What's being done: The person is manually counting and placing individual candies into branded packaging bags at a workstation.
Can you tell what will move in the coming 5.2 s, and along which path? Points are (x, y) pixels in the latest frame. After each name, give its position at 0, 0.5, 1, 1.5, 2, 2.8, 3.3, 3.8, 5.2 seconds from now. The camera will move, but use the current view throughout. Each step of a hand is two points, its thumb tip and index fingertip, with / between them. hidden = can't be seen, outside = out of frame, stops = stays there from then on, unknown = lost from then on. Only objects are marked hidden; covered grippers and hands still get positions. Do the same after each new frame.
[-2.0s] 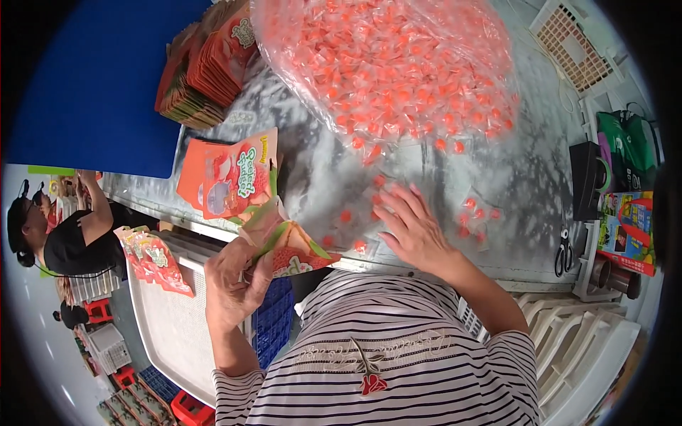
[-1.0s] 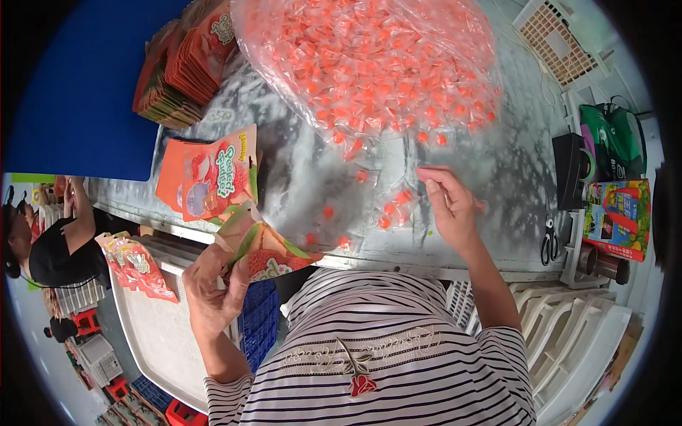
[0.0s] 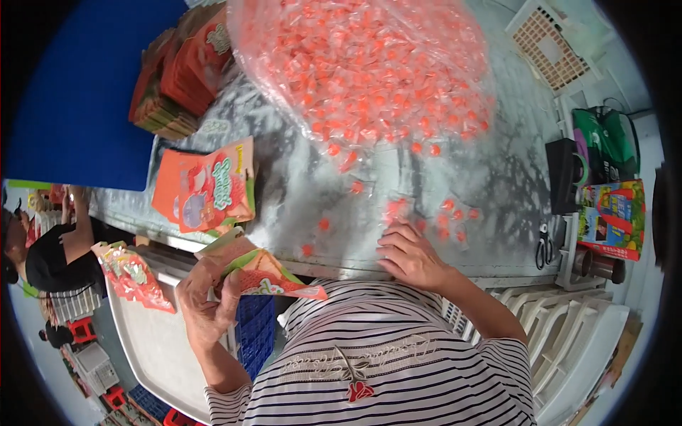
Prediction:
red printed candy pouch: (259, 271) (259, 272) (264, 268) (268, 266) (259, 272) (253, 273) (257, 274) (258, 276) (296, 260)
left hand: (238, 272)/(229, 274) (238, 275)/(231, 273) (243, 272)/(235, 275) (247, 268)/(237, 274) (243, 277)/(235, 280) (237, 276)/(229, 279) (239, 277)/(232, 281) (245, 281)/(235, 283) (279, 266)/(269, 263)
right hand: (385, 258)/(381, 248) (421, 162)/(420, 146) (393, 180)/(393, 166) (403, 185)/(405, 170) (366, 193)/(364, 174) (334, 223)/(328, 198) (329, 243)/(319, 229) (354, 145)/(346, 140) (444, 234)/(448, 211)

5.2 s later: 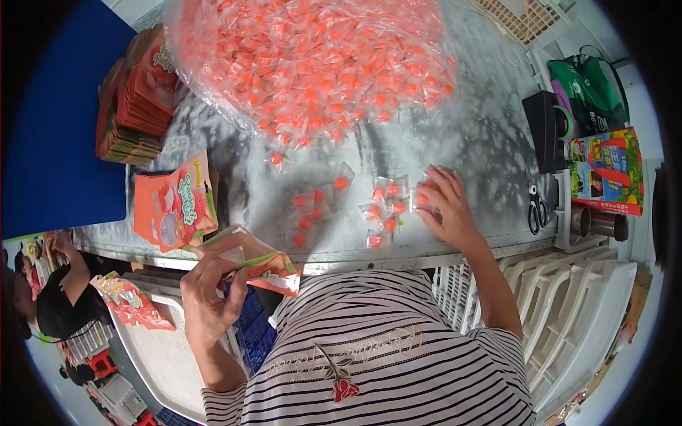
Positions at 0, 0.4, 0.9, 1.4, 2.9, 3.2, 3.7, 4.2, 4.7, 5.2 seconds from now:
red printed candy pouch: (260, 264) (258, 264) (247, 269) (243, 272) (277, 228) (279, 219) (273, 227) (258, 241) (257, 255) (311, 231)
handful of wrapped red candies: (425, 196) (441, 199) (441, 199) (441, 199) (441, 199) (441, 199) (441, 199) (441, 199) (441, 199) (435, 203)
handful of wrapped red candies: (384, 211) (382, 212) (387, 213) (405, 204) stops
left hand: (243, 272)/(234, 271) (242, 270)/(233, 270) (236, 277)/(227, 273) (235, 285)/(226, 280) (308, 261)/(307, 244) (308, 257)/(308, 243) (295, 261)/(298, 248) (258, 255)/(249, 247) (301, 281)/(300, 271) (304, 242)/(295, 237)
right hand: (422, 212)/(421, 187) (393, 238)/(396, 183) (383, 226)/(382, 189) (300, 239)/(296, 194) (316, 218)/(330, 212) (306, 208)/(324, 215) (302, 161)/(293, 170) (318, 201)/(308, 191) (291, 237)/(288, 225) (417, 226)/(427, 183)

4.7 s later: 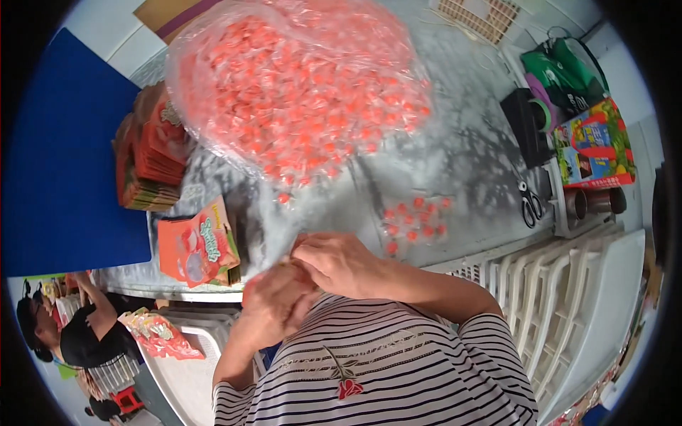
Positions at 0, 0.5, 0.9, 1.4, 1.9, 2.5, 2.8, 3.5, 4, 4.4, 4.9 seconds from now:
red printed candy pouch: (275, 279) (318, 256) (319, 251) (304, 245) (294, 247) (306, 253) (307, 251) (290, 250) (282, 255) (280, 258) (267, 276)
handful of wrapped red candies: (430, 216) (427, 217) (438, 213) (338, 208) (307, 238) hidden hidden hidden hidden hidden hidden
handful of wrapped red candies: (400, 226) (400, 226) (400, 226) (400, 226) (400, 226) (389, 229) (402, 200) (308, 232) (304, 246) (304, 251) hidden
left hand: (314, 297)/(311, 289) (314, 265)/(305, 262) (318, 261)/(312, 256) (330, 266)/(328, 256) (320, 268)/(319, 258) (305, 265)/(297, 262) (312, 268)/(305, 262) (316, 260)/(309, 252) (314, 273)/(307, 267) (318, 277)/(312, 268) (337, 295)/(328, 271)
right hand: (302, 263)/(298, 253) (416, 241)/(419, 200) (432, 219)/(434, 206) (345, 194)/(332, 195) (330, 241)/(322, 218) (383, 246)/(383, 217) (391, 197)/(391, 197) (329, 238)/(308, 210) (328, 252)/(314, 235) (324, 252)/(311, 232) (340, 286)/(333, 281)

